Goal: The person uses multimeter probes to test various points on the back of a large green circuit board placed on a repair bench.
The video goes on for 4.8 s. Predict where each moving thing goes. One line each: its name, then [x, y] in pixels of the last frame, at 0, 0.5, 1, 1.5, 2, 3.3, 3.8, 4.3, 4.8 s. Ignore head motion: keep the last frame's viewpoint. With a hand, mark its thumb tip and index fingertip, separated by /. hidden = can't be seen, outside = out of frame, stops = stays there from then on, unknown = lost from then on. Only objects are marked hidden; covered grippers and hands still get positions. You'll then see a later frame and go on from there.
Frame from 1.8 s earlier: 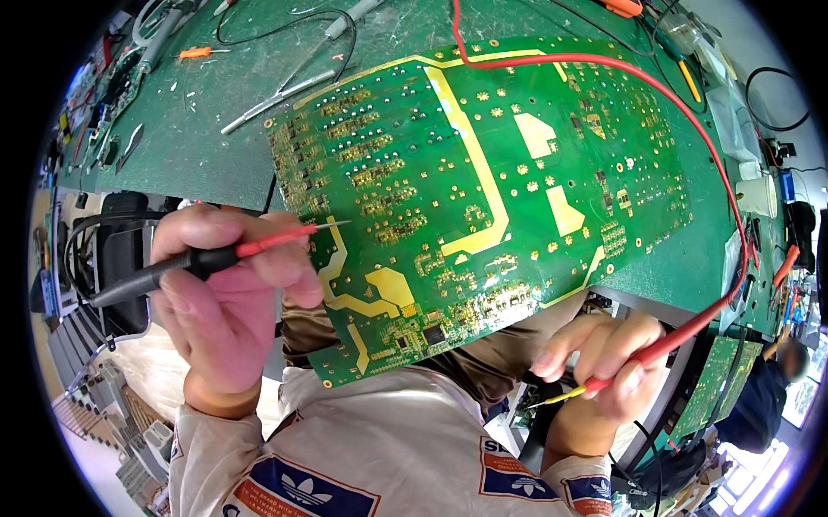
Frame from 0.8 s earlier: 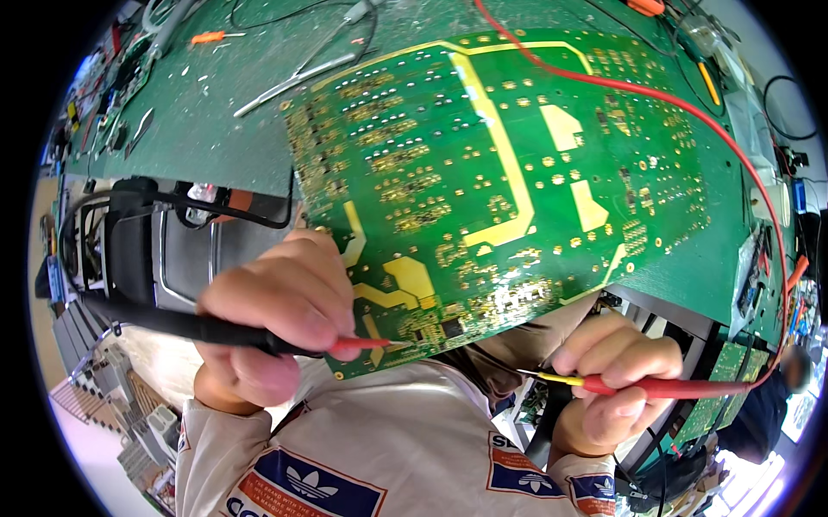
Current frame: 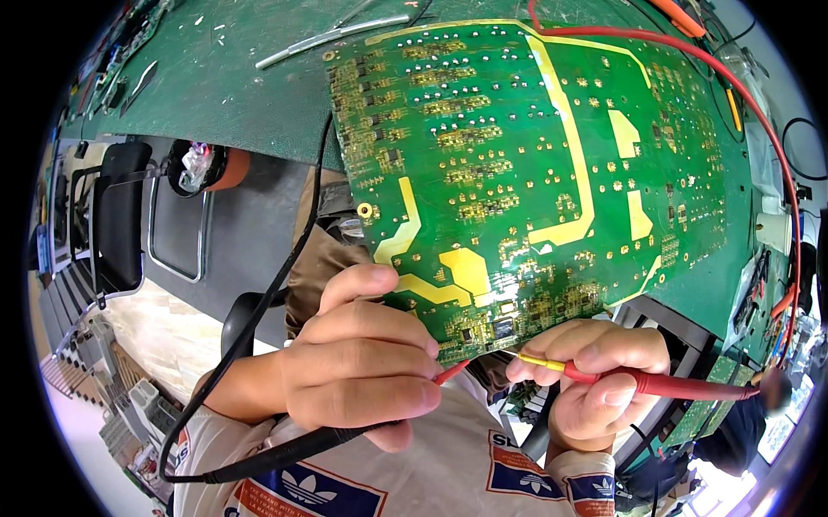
black multimeter probe with red tip: [339, 434] [353, 443] [347, 441] [339, 429] [340, 430] [335, 431] [352, 431] [375, 397] [367, 393]
red multimeter probe with yellow tip: [634, 381] [589, 444] [590, 451] [552, 489] [523, 472] [516, 480] [515, 483] [513, 447] [506, 446]
left hand: [407, 457]/[427, 388] [431, 449]/[436, 389] [428, 449]/[431, 387] [416, 449]/[439, 381] [408, 453]/[427, 383] [434, 429]/[434, 382] [433, 435]/[439, 383] [440, 388]/[451, 370] [437, 382]/[450, 365]
right hand: [616, 405]/[570, 372] [571, 471]/[564, 407] [547, 468]/[554, 422] [507, 509]/[532, 450] [465, 480]/[503, 420] [454, 465]/[501, 411] [460, 440]/[494, 403] [483, 429]/[497, 386] [476, 422]/[490, 382]

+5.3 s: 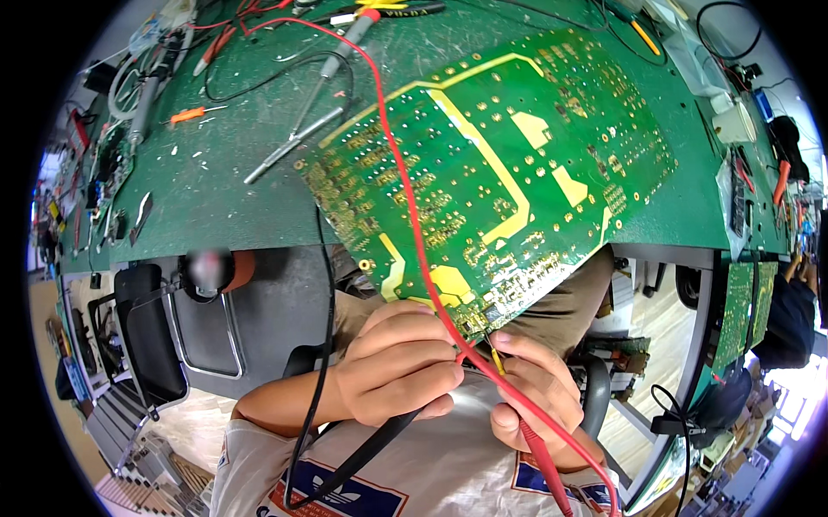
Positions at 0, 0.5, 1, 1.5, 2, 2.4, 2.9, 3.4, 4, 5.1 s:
black multimeter probe with red tip: [399, 424] [395, 427] [394, 431] [396, 430] [395, 422] [414, 417] [418, 414] [420, 414] [394, 424] [385, 421]
red multimeter probe with yellow tip: [530, 433] [521, 449] [526, 450] [520, 447] [527, 446] [528, 433] [528, 426] [526, 427] [511, 454] [504, 447]
left hand: [459, 401]/[455, 370] [459, 402]/[452, 370] [459, 406]/[451, 371] [460, 409]/[454, 371] [456, 410]/[457, 366] [467, 399]/[470, 370] [467, 385]/[467, 364] [470, 382]/[469, 364] [457, 390]/[451, 368] [453, 401]/[446, 371]
right hand: [475, 412]/[494, 377] [469, 421]/[496, 380] [475, 422]/[500, 381] [471, 413]/[497, 379] [484, 418]/[503, 380] [489, 410]/[501, 377] [496, 406]/[501, 368] [493, 404]/[503, 366] [458, 411]/[486, 379] [454, 419]/[481, 382]

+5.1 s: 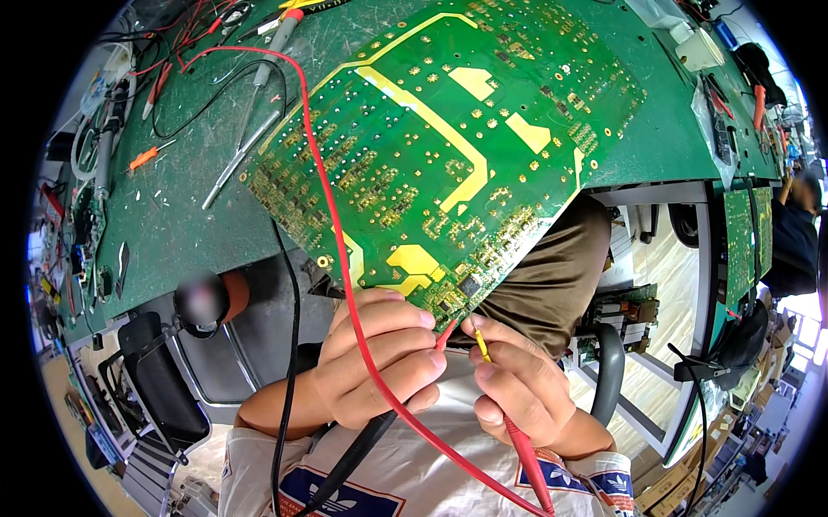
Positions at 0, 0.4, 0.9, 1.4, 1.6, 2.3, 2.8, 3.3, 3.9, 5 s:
black multimeter probe with red tip: [382, 423] [403, 420] [402, 418] [380, 421] [379, 423] [354, 387] [356, 379] [354, 379] [354, 380] [344, 343]
red multimeter probe with yellow tip: [515, 430] [543, 411] [550, 403] [565, 385] [612, 330] [607, 268] [599, 271] [597, 275] hidden [599, 262]
left hand: [450, 390]/[436, 358] [458, 378]/[452, 353] [457, 370]/[449, 352] [446, 380]/[437, 354] [444, 386]/[435, 357] [430, 395]/[420, 336] [450, 362]/[433, 322] [447, 359]/[432, 321] [448, 360]/[434, 322] [494, 345]/[434, 310]
right hand: [456, 409]/[477, 363] [494, 395]/[500, 357] [505, 386]/[506, 350] [523, 381]/[502, 339] [604, 336]/[549, 315] [570, 274]/[537, 280] [552, 280]/[529, 279] [538, 284]/[520, 285] unknown

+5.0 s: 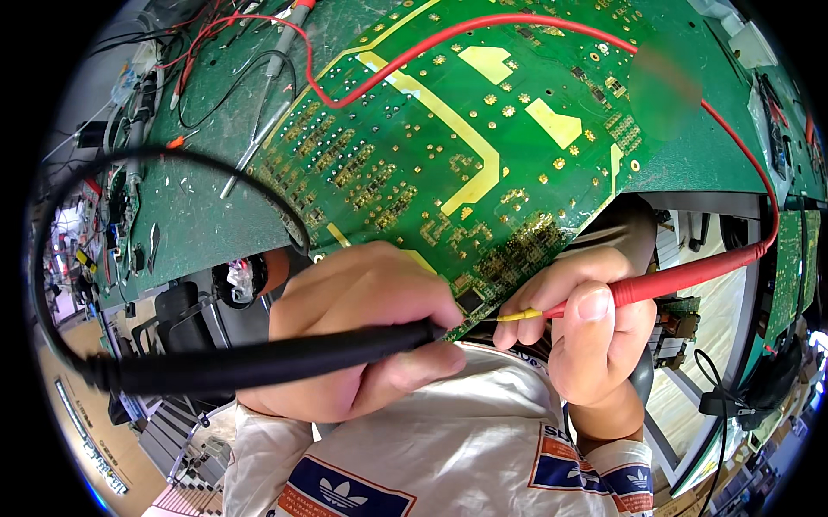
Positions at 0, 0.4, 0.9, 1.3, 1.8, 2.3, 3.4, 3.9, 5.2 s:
black multimeter probe with red tip: [323, 350] [375, 220] [372, 221] [396, 207] [382, 207] [379, 208] [379, 207] [479, 222] [520, 235]
red multimeter probe with yellow tip: [627, 291] [628, 280] [623, 287] [620, 295] [619, 295] [620, 294] [619, 297] [605, 304] [614, 324]
left hand: [479, 378]/[430, 322] [477, 321]/[446, 289] [478, 322]/[440, 290] [490, 311]/[444, 289] [489, 308]/[447, 280] [484, 313]/[440, 282] [483, 311]/[444, 284] [485, 313]/[474, 281] [492, 317]/[487, 276]
right hand: [569, 292]/[537, 300] [574, 280]/[535, 293] [562, 288]/[536, 301] [570, 297]/[533, 299] [578, 295]/[538, 300] [578, 295]/[538, 300] [531, 299]/[524, 306] [526, 299]/[522, 312] [530, 315]/[526, 317]

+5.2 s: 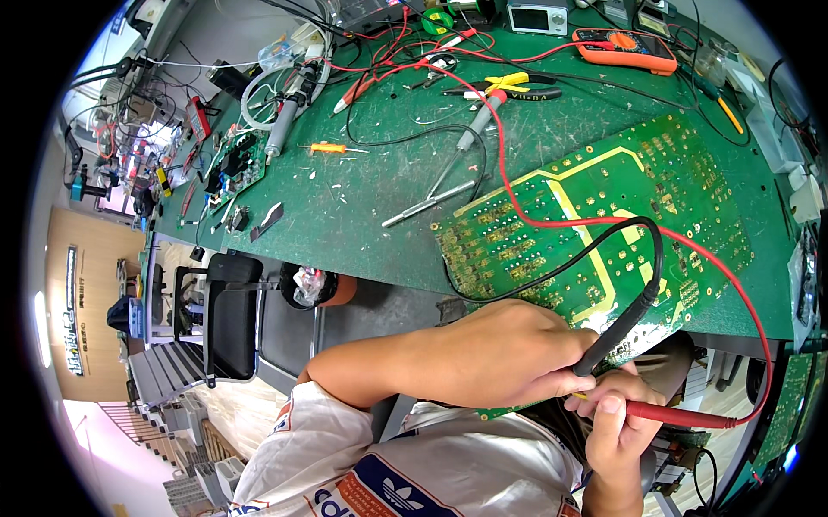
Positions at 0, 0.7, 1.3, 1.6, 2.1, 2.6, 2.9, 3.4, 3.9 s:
black multimeter probe with red tip: [608, 341] [608, 331] [607, 329] [606, 326] [586, 315] [572, 304] [572, 304] [604, 323] [608, 319]
left hand: [573, 390]/[579, 363] [576, 385]/[579, 359] [573, 385]/[576, 361] [573, 383]/[577, 361] [567, 381]/[567, 361] [567, 381]/[561, 361] [569, 380]/[560, 362] [575, 385]/[578, 360] [578, 384]/[582, 357]
right hand: [599, 394]/[591, 397] [606, 392]/[593, 397] [607, 389]/[593, 394] [607, 390]/[595, 391] [592, 390]/[589, 390] [623, 387]/[586, 401] [591, 392]/[591, 390] [601, 393]/[590, 398] [604, 394]/[593, 398]

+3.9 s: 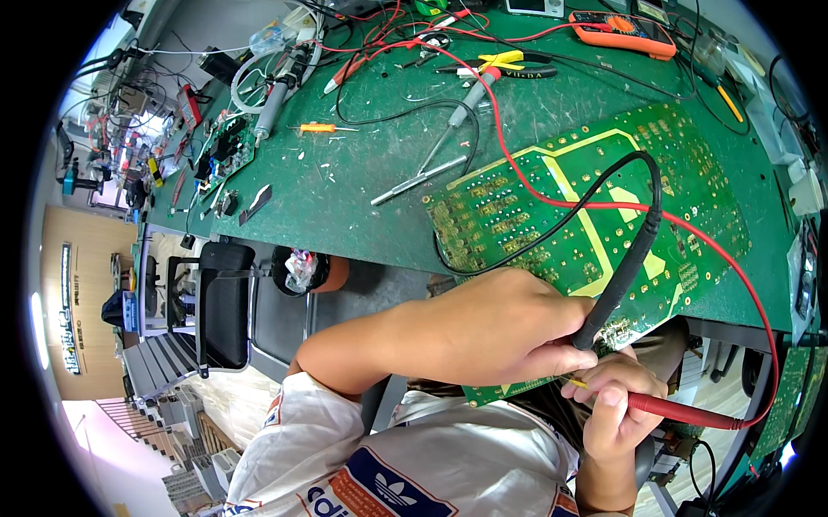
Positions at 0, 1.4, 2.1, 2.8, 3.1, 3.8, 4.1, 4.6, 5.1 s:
black multimeter probe with red tip: [607, 301] [561, 286] [567, 287] [592, 294] [530, 313] [431, 432] stops
red multimeter probe with yellow tip: [648, 405] [646, 391] [646, 395] [647, 404] [656, 408] [581, 469] [577, 468] [576, 470] [565, 479]
left hand: [575, 369]/[579, 340] [569, 365]/[559, 342] [566, 363]/[560, 342] [567, 363]/[570, 336] [550, 379]/[552, 358] [504, 413]/[509, 400] stops
right hand: [603, 380]/[590, 384] [592, 375]/[586, 378] [608, 376]/[588, 383] [601, 386]/[590, 384] [620, 407]/[598, 398] [542, 477]/[568, 426] [531, 471]/[563, 422] [530, 468]/[563, 421] [524, 458]/[557, 421]

